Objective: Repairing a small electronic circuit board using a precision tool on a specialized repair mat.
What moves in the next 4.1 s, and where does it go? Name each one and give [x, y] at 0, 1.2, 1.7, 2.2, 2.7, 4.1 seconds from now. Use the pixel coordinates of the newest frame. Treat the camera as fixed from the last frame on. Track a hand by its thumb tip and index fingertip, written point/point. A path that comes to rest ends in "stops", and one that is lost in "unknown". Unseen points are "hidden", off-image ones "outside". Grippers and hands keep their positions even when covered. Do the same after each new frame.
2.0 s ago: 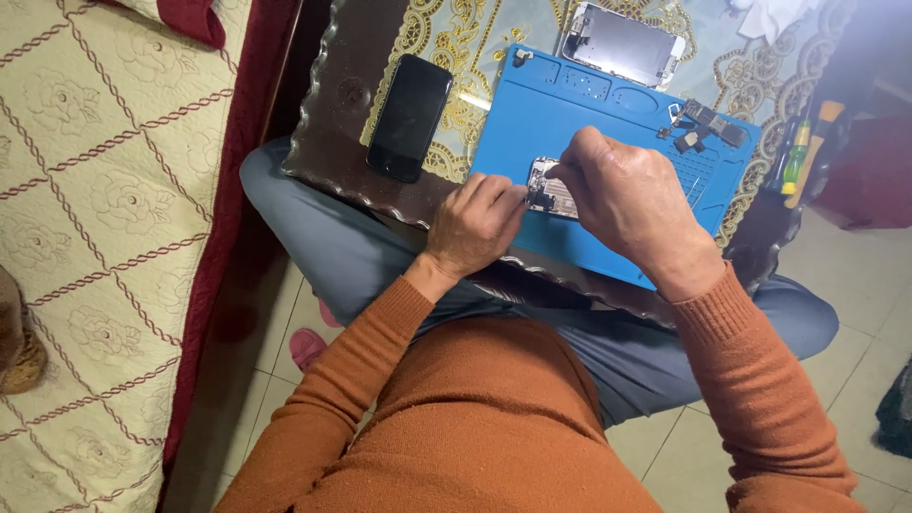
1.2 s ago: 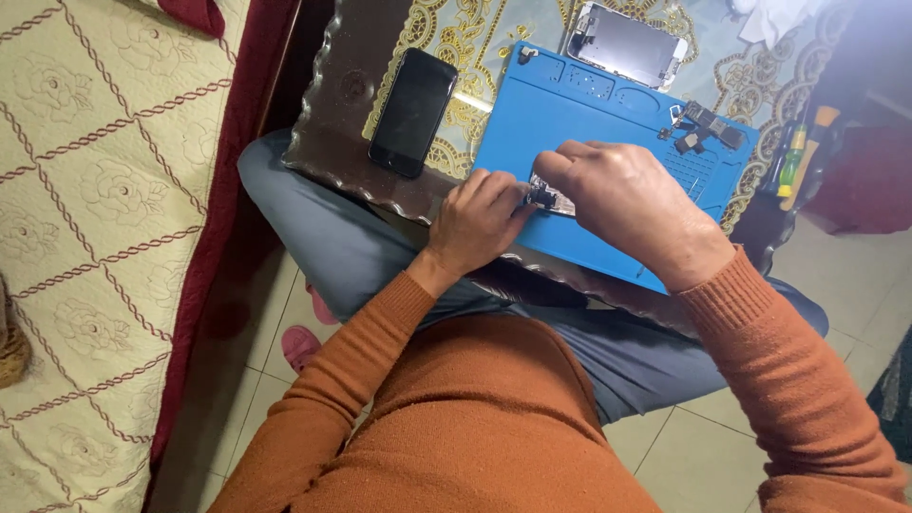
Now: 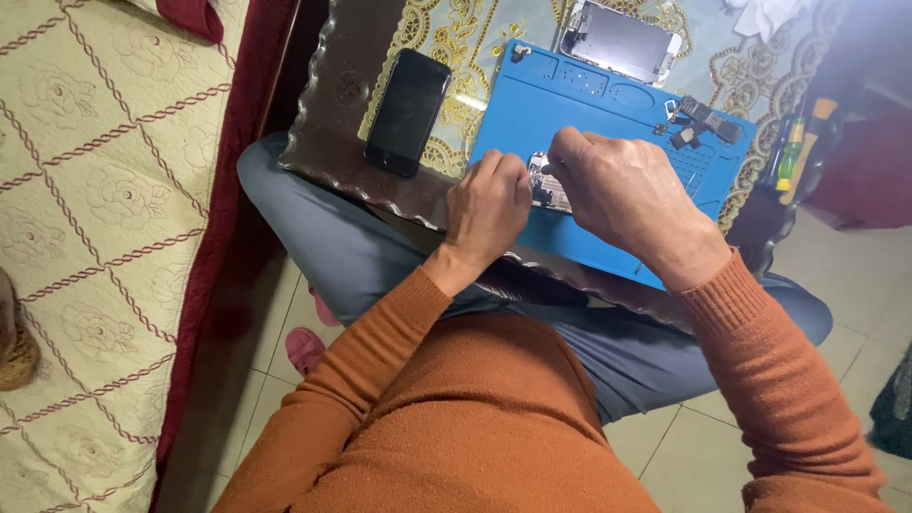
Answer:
right hand: [560, 162]/[572, 170] [564, 158]/[574, 167] [569, 157]/[583, 165] [561, 159]/[585, 163] [554, 157]/[582, 171] [568, 187]/[578, 185]

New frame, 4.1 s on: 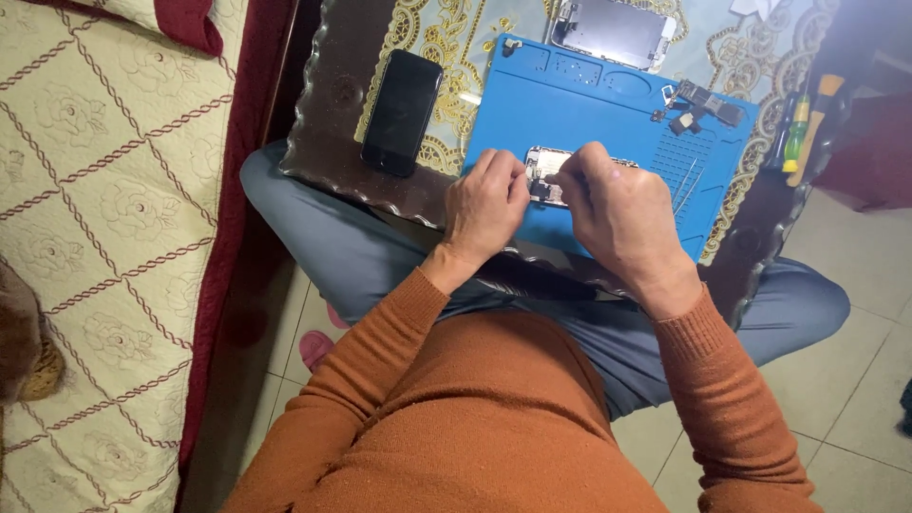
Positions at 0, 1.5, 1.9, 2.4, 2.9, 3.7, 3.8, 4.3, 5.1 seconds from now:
precision screwdriver: [561, 180] [560, 179] [562, 179] [565, 169] [558, 169] [547, 161] [547, 163] [550, 161] [620, 192]
right hand: [565, 180]/[575, 177] [564, 179]/[573, 175] [564, 179]/[571, 178] [569, 171]/[578, 167] [562, 171]/[571, 168] [557, 145]/[578, 157] [553, 149]/[579, 158] [564, 153]/[578, 164] [632, 189]/[627, 195]

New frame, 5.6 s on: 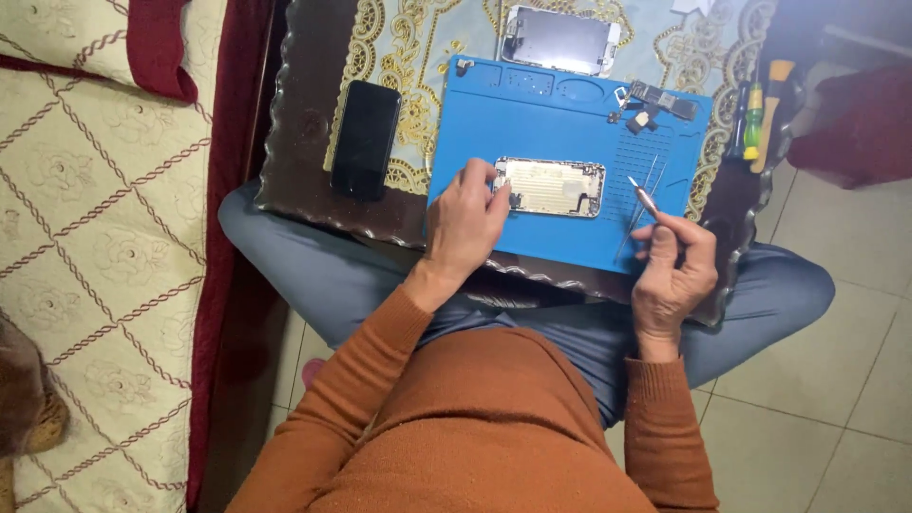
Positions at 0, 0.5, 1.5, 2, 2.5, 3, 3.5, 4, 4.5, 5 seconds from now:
open silver phone housing: [549, 188] [559, 181] [563, 172] [565, 171] [560, 169] [559, 172] [564, 181] stops
precision screwdriver: [653, 208] [666, 210] [665, 197] [622, 113] [602, 107] [599, 109] [588, 135] [556, 180] [557, 186] [554, 190]
left hand: [505, 190]/[493, 179] [522, 203]/[510, 151] [514, 193]/[510, 177] [503, 181]/[501, 169] [501, 177]/[500, 169] [500, 178]/[499, 170] [490, 156]/[493, 148] [494, 149]/[514, 158] [501, 162]/[509, 167] [491, 160]/[502, 174]
right hand: [663, 222]/[659, 215] [679, 223]/[675, 216] [680, 214]/[675, 207] [634, 124]/[628, 115] [611, 116]/[606, 107] [610, 117]/[605, 109] [601, 147]/[591, 140] [579, 195]/[571, 183] stops

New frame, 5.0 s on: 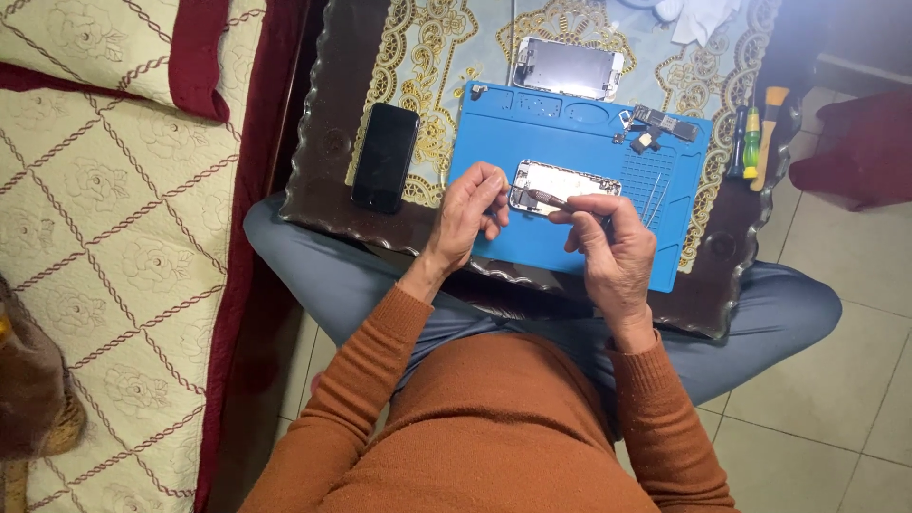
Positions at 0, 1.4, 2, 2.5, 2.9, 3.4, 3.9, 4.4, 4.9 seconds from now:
precision screwdriver: [556, 202] [558, 207] [558, 206] [558, 206] [558, 206] [560, 204] [556, 188] [547, 186] [545, 185]
left hand: [497, 176]/[507, 189] [506, 184]/[513, 198] [504, 184]/[512, 196] [505, 185]/[513, 197] [505, 184]/[513, 198] [497, 182]/[512, 195] [507, 209]/[513, 202] stops
right hand: [574, 211]/[570, 202] [575, 213]/[571, 208] [576, 212]/[572, 207] [577, 213]/[572, 210] [577, 213]/[572, 209] [580, 211]/[576, 208] [563, 195]/[564, 190] [551, 189]/[552, 187] [547, 189]/[551, 187]

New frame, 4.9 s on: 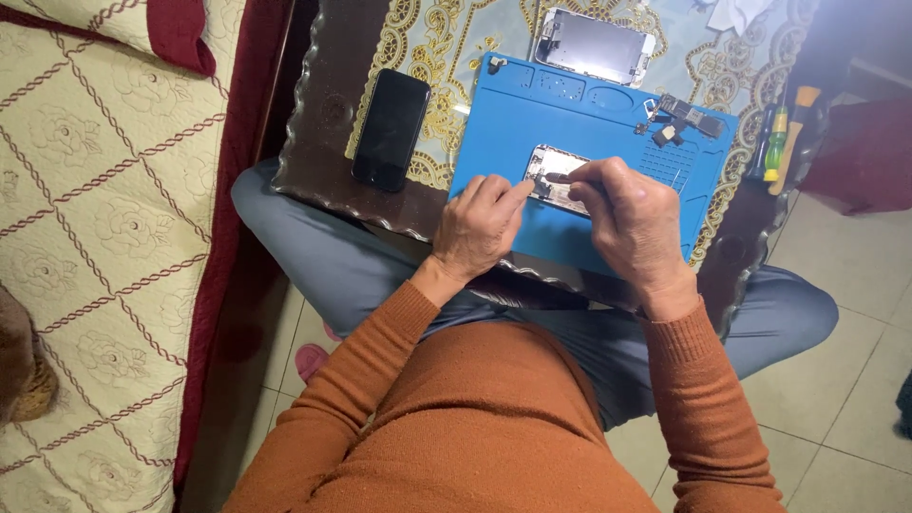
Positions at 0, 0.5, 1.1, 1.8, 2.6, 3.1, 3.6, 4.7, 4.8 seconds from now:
precision screwdriver: [569, 178] [560, 177] [552, 176] [551, 170] [553, 168] [550, 172] [551, 172] [602, 212] [591, 222]
left hand: [518, 197]/[529, 186] [520, 195]/[531, 184] [520, 195]/[531, 182] [524, 195]/[522, 195] [525, 193]/[521, 196] [526, 192]/[517, 203] [527, 193]/[516, 205] [561, 220]/[543, 171] [564, 217]/[550, 164]
right hand: [570, 183]/[575, 181] [562, 180]/[569, 180] [555, 177]/[568, 180] [567, 159]/[579, 173] [565, 171]/[570, 163] [567, 167]/[573, 172] [564, 168]/[577, 171] [607, 219]/[615, 214] [590, 233]/[599, 228]

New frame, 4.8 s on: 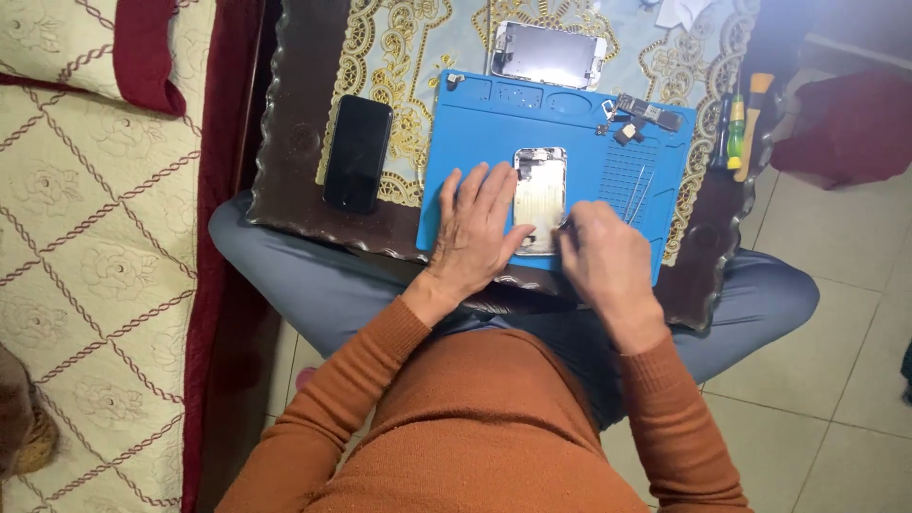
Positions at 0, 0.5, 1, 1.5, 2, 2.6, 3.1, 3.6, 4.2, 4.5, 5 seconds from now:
precision screwdriver: [564, 225] [565, 227] [577, 225] [609, 233] [631, 206] [632, 211] [611, 216] [605, 214] [607, 141] [600, 124] [593, 119]
left hand: [535, 223]/[515, 173] [533, 218]/[532, 170] [530, 219]/[531, 174] [530, 223]/[526, 187] [527, 223]/[525, 184] [526, 221]/[525, 182] [526, 220]/[524, 183] [531, 166]/[530, 142] [542, 155]/[536, 144] stops
right hand: [564, 236]/[573, 230] [551, 238]/[568, 232] [559, 227]/[570, 229] [593, 232]/[597, 231] [619, 198]/[614, 189] [629, 202]/[626, 202] [614, 220]/[619, 213] [612, 223]/[615, 213] [614, 149]/[613, 138] [608, 132]/[609, 121] [603, 126]/[603, 118]

